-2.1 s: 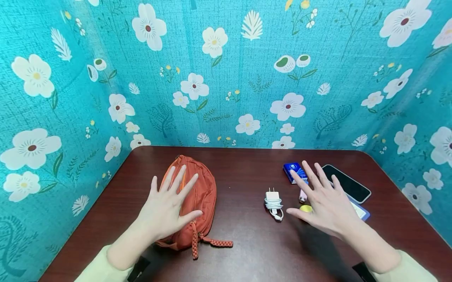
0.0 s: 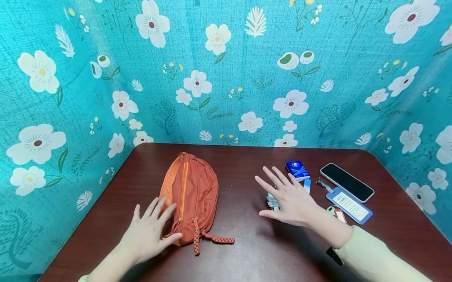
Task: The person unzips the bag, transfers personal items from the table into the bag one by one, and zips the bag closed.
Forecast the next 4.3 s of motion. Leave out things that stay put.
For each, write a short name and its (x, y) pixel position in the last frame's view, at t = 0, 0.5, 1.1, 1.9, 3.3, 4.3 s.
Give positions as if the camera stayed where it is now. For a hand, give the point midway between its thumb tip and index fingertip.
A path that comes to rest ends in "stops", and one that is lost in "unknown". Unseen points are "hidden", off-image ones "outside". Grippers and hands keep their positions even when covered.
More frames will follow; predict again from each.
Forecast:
orange zippered waist bag: (191, 198) (191, 198) (191, 197) (194, 196) (224, 195) (229, 188)
left hand: (183, 219) (183, 229) (185, 234) (184, 232) (206, 225) (209, 219)

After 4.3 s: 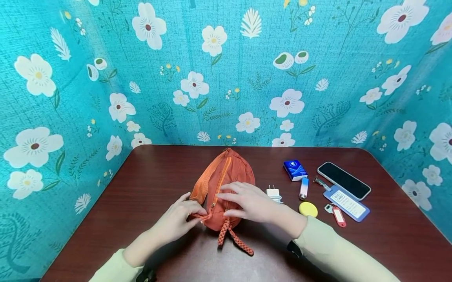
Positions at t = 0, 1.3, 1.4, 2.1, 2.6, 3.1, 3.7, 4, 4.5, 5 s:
orange zippered waist bag: (227, 188) (228, 187) (228, 187) (229, 187) (229, 192) (231, 194) (231, 196) stops
left hand: (208, 219) (210, 217) (210, 217) (210, 220) (212, 223) (216, 226) (216, 228) (216, 230) (216, 233) (219, 203)
right hand: (223, 207) (213, 216) (213, 216) (219, 210) (225, 197) (225, 192) (228, 184) (230, 180) (231, 174) (230, 176)

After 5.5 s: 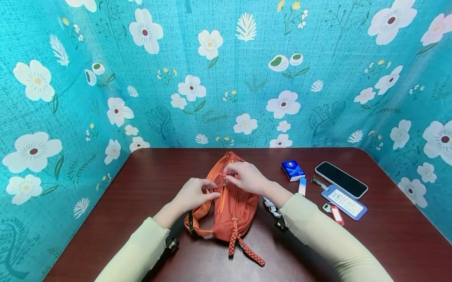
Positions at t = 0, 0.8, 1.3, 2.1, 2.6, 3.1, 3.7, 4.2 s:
orange zippered waist bag: (232, 199) (234, 201) (235, 204) (237, 208) stops
left hand: (222, 192) (223, 195) (224, 201) stops
right hand: (229, 177) (232, 172) (237, 160) (240, 156) (240, 174) (237, 177) (237, 183) (239, 179)

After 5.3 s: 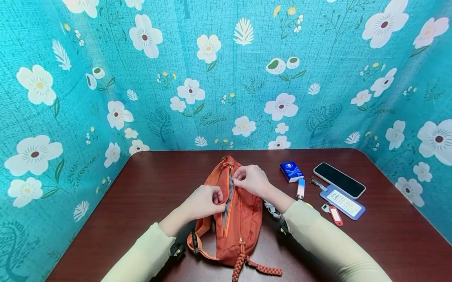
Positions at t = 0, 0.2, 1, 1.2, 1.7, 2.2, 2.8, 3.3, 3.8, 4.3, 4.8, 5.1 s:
left hand: (227, 204) (226, 203) (220, 195) (212, 193) (208, 191) (214, 189) stops
right hand: (238, 180) (237, 181) (240, 181) (246, 181) (251, 180) (244, 180) (249, 179) (258, 183) (270, 187) (273, 196) stops

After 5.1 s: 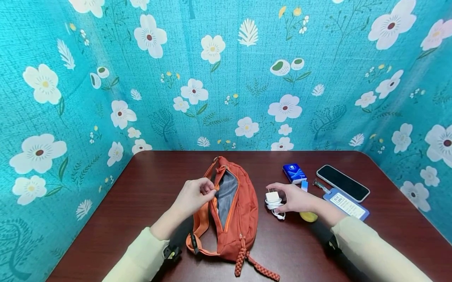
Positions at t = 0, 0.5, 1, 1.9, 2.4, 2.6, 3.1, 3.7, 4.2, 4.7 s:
white charger with wrapped cable: (273, 202) (264, 189) (244, 185) (231, 190) (227, 191) (227, 192) (225, 194) (222, 197) stops
right hand: (274, 199) (263, 187) (246, 181) (233, 184) (230, 189) (229, 190) (227, 190) (240, 186) (237, 185) (244, 180)

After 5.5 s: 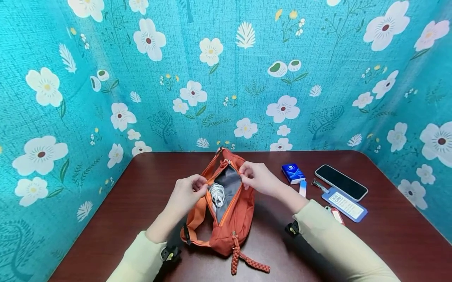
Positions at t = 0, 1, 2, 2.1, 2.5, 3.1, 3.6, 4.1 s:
orange zippered waist bag: (229, 204) (226, 208) (221, 190) (222, 190) (225, 203) stops
left hand: (210, 186) (215, 187) (201, 179) (201, 179) (211, 187) stops
right hand: (244, 177) (236, 185) (244, 169) (246, 172) (244, 184) (243, 185) (266, 177) (287, 171)

